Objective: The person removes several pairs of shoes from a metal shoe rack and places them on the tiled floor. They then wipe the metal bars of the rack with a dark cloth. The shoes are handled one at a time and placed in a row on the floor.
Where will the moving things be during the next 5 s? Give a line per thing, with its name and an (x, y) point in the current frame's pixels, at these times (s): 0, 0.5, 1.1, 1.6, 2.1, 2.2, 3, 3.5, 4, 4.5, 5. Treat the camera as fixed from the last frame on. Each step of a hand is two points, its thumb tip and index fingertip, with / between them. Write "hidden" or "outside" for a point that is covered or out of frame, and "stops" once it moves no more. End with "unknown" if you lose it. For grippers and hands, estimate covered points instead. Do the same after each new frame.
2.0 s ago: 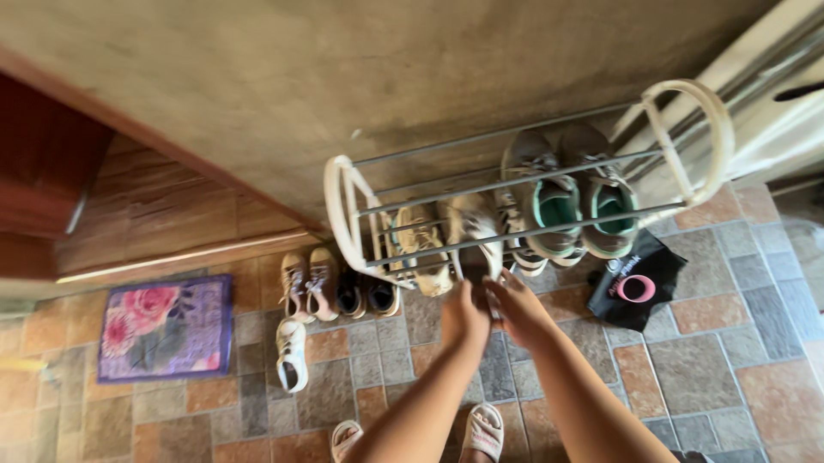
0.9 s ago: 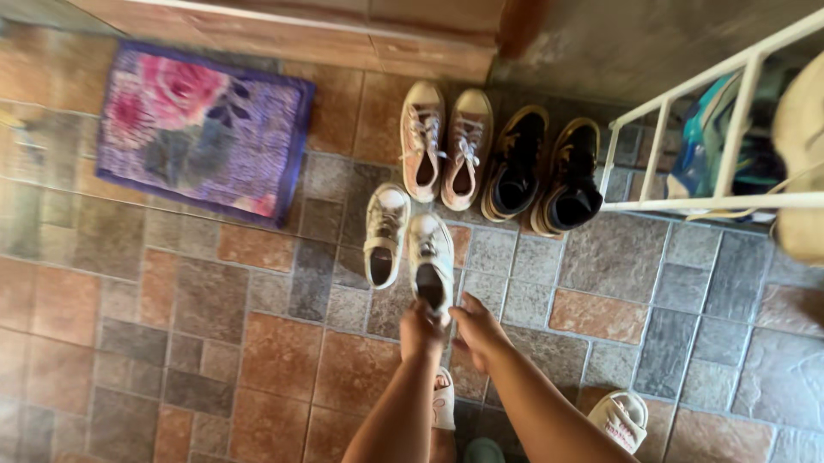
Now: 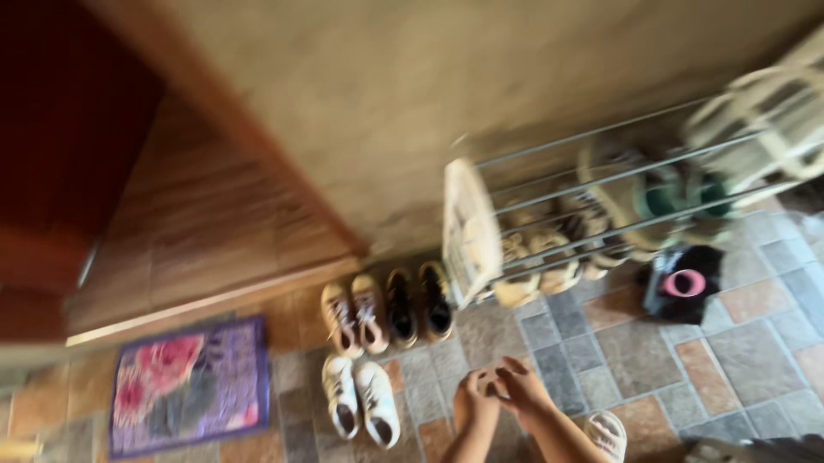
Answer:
grey sneaker with teal lining: (631, 193) (631, 193) (647, 226) (514, 387) (416, 390) (409, 384) stops
grey sneaker with teal lining: (695, 184) (695, 184) (695, 184) (695, 184) (695, 184) (695, 184) (695, 184) (695, 184) (689, 210) (581, 356) (475, 380)
left hand: (491, 385)/(484, 374) (625, 279)/(603, 244) (648, 296)/(643, 284) outside/(523, 441) (438, 426)/(429, 421) (430, 418)/(422, 410) (500, 381)/(496, 386) (644, 284)/(628, 273) (636, 305)/(617, 294) (537, 388)/(520, 376) (469, 420)/(453, 412)
right hand: (499, 375)/(502, 362) (638, 293)/(642, 279) (666, 285)/(651, 281) (540, 397)/(532, 396) (461, 391)/(458, 388) (454, 385)/(452, 382) (517, 381)/(513, 374) (661, 272)/(690, 237) (692, 266)/(694, 263) (609, 420)/(612, 405) (489, 414)/(493, 410)

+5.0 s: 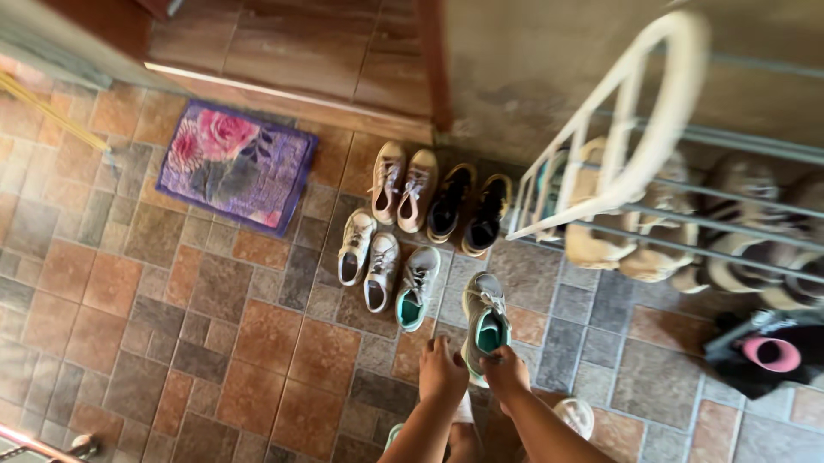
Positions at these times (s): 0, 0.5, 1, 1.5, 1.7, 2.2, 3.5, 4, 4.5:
grey sneaker with teal lining: (485, 324) (468, 281) (455, 289) stops
cream chunky sneaker: (599, 206) (599, 206) (599, 206) (599, 206) (600, 198) (585, 300) (406, 252) (399, 263) (399, 263)
left hand: (457, 355)/(446, 338) (452, 311)/(444, 299) (464, 333)/(462, 324) (594, 301)/(577, 250) (600, 265)/(586, 230) (565, 347)/(562, 326) (408, 300)/(394, 278) (487, 318)/(479, 286) (609, 287)/(596, 263)
right hand: (480, 359)/(486, 357) (452, 331)/(458, 327) (504, 329)/(504, 320) (593, 345)/(608, 329) (609, 354)/(623, 337) (601, 371)/(607, 352) (439, 289)/(445, 280) (503, 323)/(512, 310) (620, 292)/(653, 268)

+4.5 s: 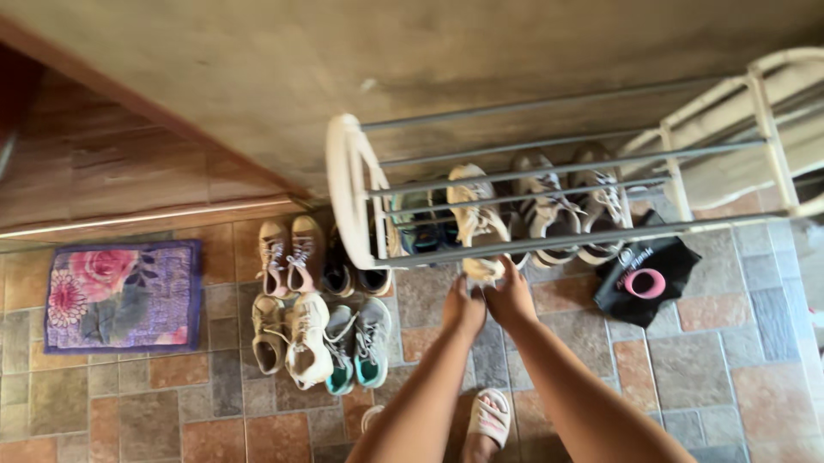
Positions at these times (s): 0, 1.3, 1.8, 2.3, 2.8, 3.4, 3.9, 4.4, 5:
cream chunky sneaker: (478, 223) (376, 335) (354, 306) (347, 335) stops
white sneaker with black stripes: (546, 208) (546, 208) (546, 208) (546, 208) (546, 208) (546, 208) (546, 208) (538, 206) (512, 332)
left hand: (477, 287)/(463, 271) (358, 377)/(350, 375) (342, 364)/(336, 364) (346, 388)/(342, 381) (402, 416)/(392, 397) (525, 365)/(510, 351) (568, 325)/(544, 291) (545, 262)/(533, 250) (516, 398)/(509, 385)
right hand: (484, 289)/(502, 258) (392, 382)/(398, 371) (360, 357)/(360, 345) (404, 395)/(392, 354) (503, 459)/(510, 405) (638, 391)/(649, 343) (626, 328)/(630, 294) (612, 299)/(616, 270) (565, 364)/(559, 331)

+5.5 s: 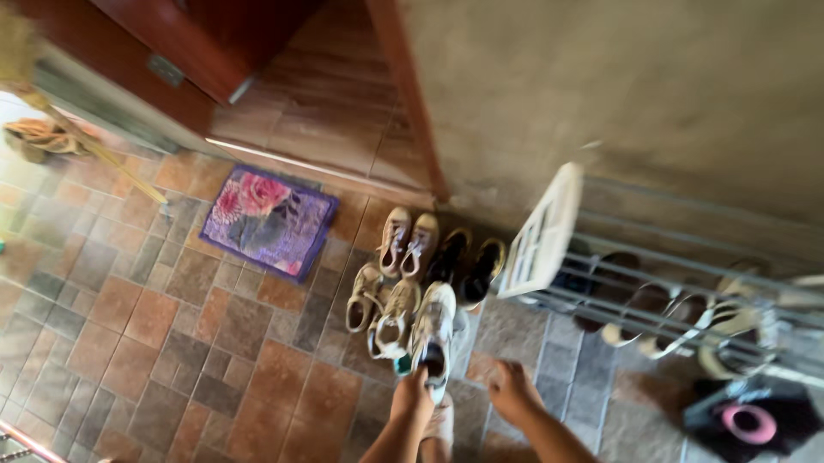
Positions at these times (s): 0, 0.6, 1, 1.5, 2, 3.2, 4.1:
white sneaker with black stripes: (433, 337) (413, 294) stops
white sneaker with black stripes: (738, 324) (738, 324) (738, 324) (738, 324) (715, 345) (491, 372) (454, 278)
left hand: (431, 384)/(427, 368) (404, 330)/(406, 323) (416, 349)/(419, 335) (553, 407)/(546, 387) (660, 408)/(649, 380) (480, 404)/(465, 396) (432, 345)/(426, 337)
right hand: (489, 379)/(493, 354) (425, 339)/(435, 321) (442, 367)/(453, 347) (561, 422)/(583, 405) (655, 408)/(682, 392) (479, 426)/(486, 428) (448, 325)/(457, 301)

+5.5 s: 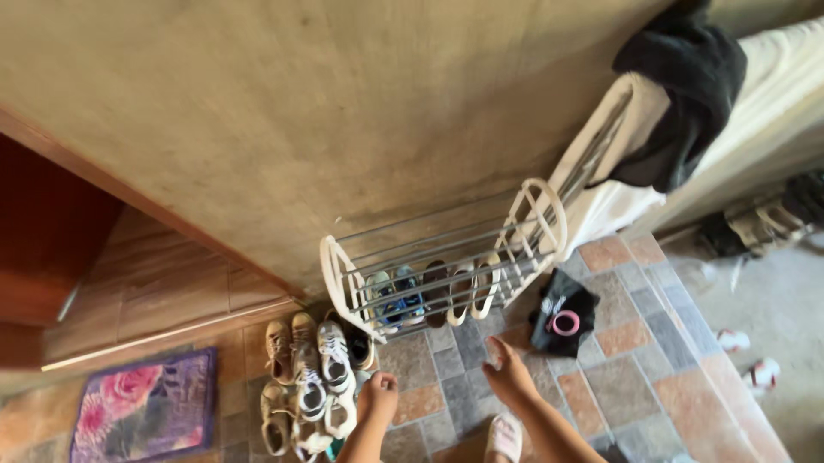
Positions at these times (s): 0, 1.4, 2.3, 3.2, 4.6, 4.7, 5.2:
white sneaker with black stripes: (308, 379) (308, 379) (308, 379) (308, 350) stops
small blue and mint sneaker: (384, 300) (383, 283) (272, 398) (269, 386) (267, 393) stops
small blue and mint sneaker: (408, 295) (408, 295) (408, 295) (408, 295) (410, 261) (411, 266) (370, 350)
left hand: (396, 378)/(392, 377) (395, 310)/(391, 304) (291, 422)/(284, 424) (281, 407)/(282, 409) (412, 324)/(403, 317) (411, 331)/(403, 324) (371, 378)/(360, 383)
right hand: (484, 364)/(491, 335) (429, 325)/(428, 308) (352, 395)/(346, 376) (311, 397)/(315, 380) (421, 295)/(420, 278) (424, 296)/(424, 289) (390, 398)/(388, 384)

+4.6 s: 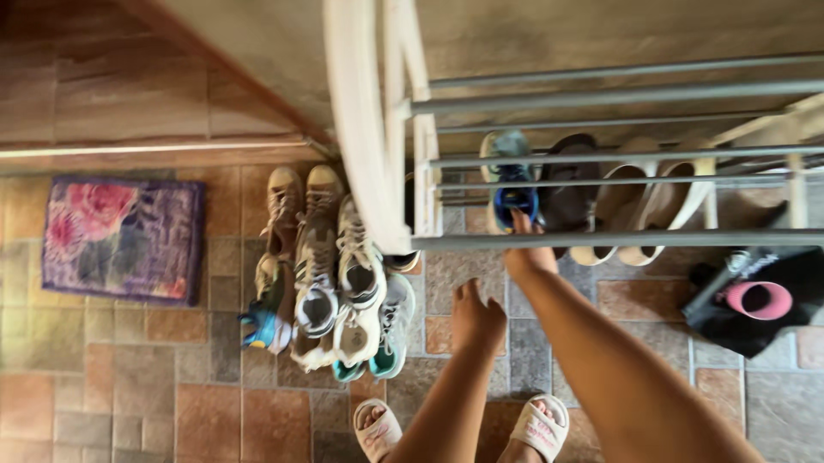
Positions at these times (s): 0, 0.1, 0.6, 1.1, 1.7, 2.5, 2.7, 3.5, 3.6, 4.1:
small blue and mint sneaker: (511, 183) (510, 194) (411, 355) (259, 336) (268, 346) stops
dark brown flip-flop: (568, 193) (568, 193) (568, 193) (568, 193) (568, 193) (568, 193) (568, 193) (540, 272) (518, 310) (499, 366)
left hand: (489, 300)/(475, 280) (486, 311)/(472, 292) (407, 381)/(388, 371) (244, 398)/(236, 389) (313, 407)/(298, 385) (504, 393)/(490, 370) (516, 355)/(503, 333) (489, 333)/(481, 315) (479, 343)/(470, 322) (484, 351)/(465, 320)
right hand: (510, 240)/(515, 211) (515, 244)/(518, 231) (432, 416)/(433, 392) (300, 360)/(308, 346) (358, 403)/(375, 371) (537, 358)/(554, 329) (536, 323)/(550, 303) (518, 318)/(516, 319) (502, 354)/(501, 354) (479, 374)/(477, 373)

